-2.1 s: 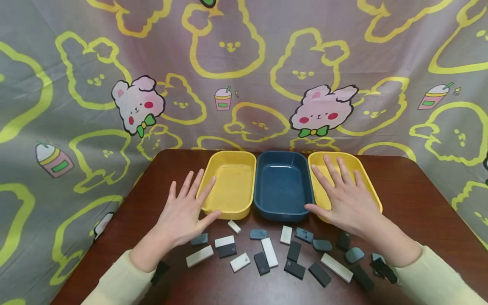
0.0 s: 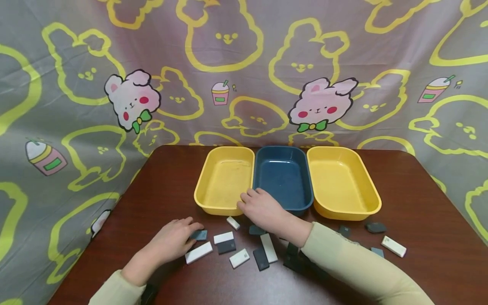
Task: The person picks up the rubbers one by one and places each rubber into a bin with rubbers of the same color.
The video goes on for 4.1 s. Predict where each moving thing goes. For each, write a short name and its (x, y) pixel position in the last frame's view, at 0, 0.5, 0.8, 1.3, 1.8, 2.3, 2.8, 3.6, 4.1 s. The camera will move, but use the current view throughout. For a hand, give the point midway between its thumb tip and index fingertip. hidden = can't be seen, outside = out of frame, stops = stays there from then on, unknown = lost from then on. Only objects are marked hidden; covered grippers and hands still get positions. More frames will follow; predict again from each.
blue-grey rubber: (200, 235) (198, 229) (185, 212) (205, 178) (225, 163) hidden hidden hidden (222, 168)
left hand: (199, 235) (194, 232) (183, 216) (203, 181) (221, 166) (225, 166) (222, 168) (222, 167) (221, 158)

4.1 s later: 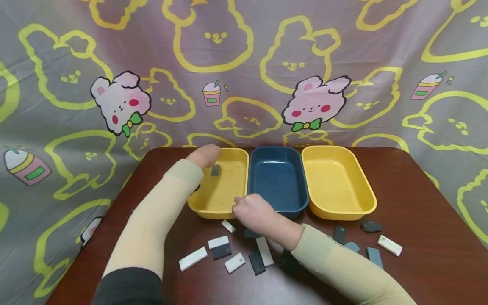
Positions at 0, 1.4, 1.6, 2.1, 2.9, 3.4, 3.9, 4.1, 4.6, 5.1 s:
long white rubber: (193, 258) (193, 258) (193, 258) (193, 259) (197, 265) (199, 264) (200, 264) (198, 264) (189, 245) (206, 214)
left hand: (214, 160) (188, 244) (189, 255) (193, 262) (197, 269) (202, 264) (202, 265) (201, 265) (192, 247) (209, 218)
right hand: (238, 210) (239, 210) (238, 210) (238, 210) (239, 210) (238, 210) (239, 210) (238, 211) (254, 203) (294, 210)

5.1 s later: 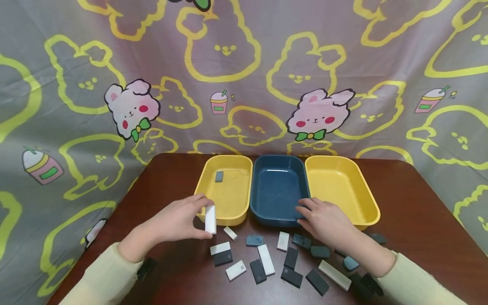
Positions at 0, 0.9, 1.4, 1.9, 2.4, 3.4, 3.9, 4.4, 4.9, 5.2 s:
long white rubber: (210, 219) (263, 175) (265, 181) stops
left hand: (213, 222) (265, 178) (267, 181) (267, 178) (267, 179) (247, 209) (236, 236) stops

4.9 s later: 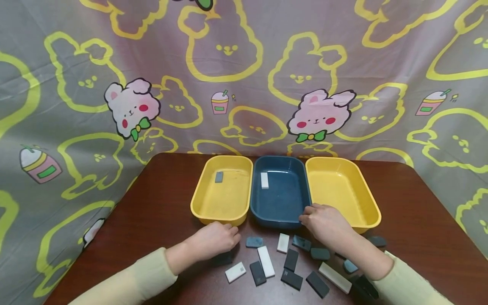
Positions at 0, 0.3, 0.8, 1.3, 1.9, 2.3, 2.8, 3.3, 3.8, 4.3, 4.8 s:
small white rubber: hidden hidden hidden (247, 232) (275, 178) (281, 172) hidden hidden hidden (277, 181) (277, 181)
left hand: (232, 238) (233, 238) (230, 239) (245, 235) (276, 182) (282, 174) (286, 175) (286, 176) (283, 179) (279, 175) (269, 168)

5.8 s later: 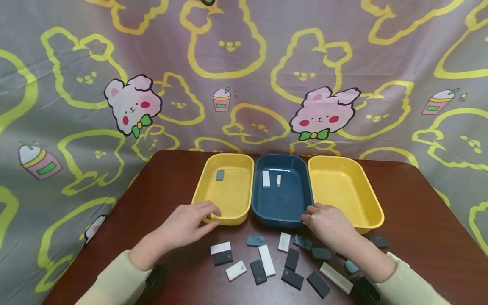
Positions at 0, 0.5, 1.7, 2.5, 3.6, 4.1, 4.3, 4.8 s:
medium white rubber: (220, 247) (223, 249) (212, 248) (233, 229) (291, 166) (292, 179) stops
left hand: (220, 222) (222, 250) (215, 250) (237, 232) (294, 169) (293, 180) stops

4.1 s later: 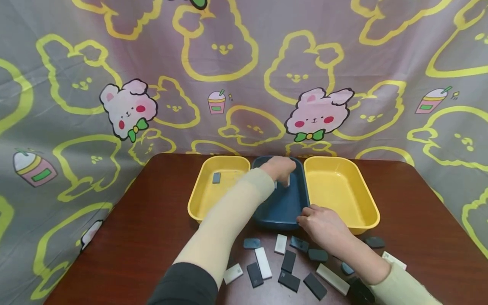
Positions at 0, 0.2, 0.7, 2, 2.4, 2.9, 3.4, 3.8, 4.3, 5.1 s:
black rubber: (219, 261) (219, 261) (219, 261) (219, 261) (219, 261) (217, 261) (216, 267) (218, 265) (223, 245) (282, 185)
left hand: (289, 181) (290, 182) (288, 183) (245, 192) (229, 235) (220, 265) (219, 270) (222, 267) (226, 247) (285, 190)
right hand: (299, 224) (299, 223) (299, 222) (297, 223) (297, 224) (297, 224) (297, 224) (297, 224) (300, 219) (369, 197)

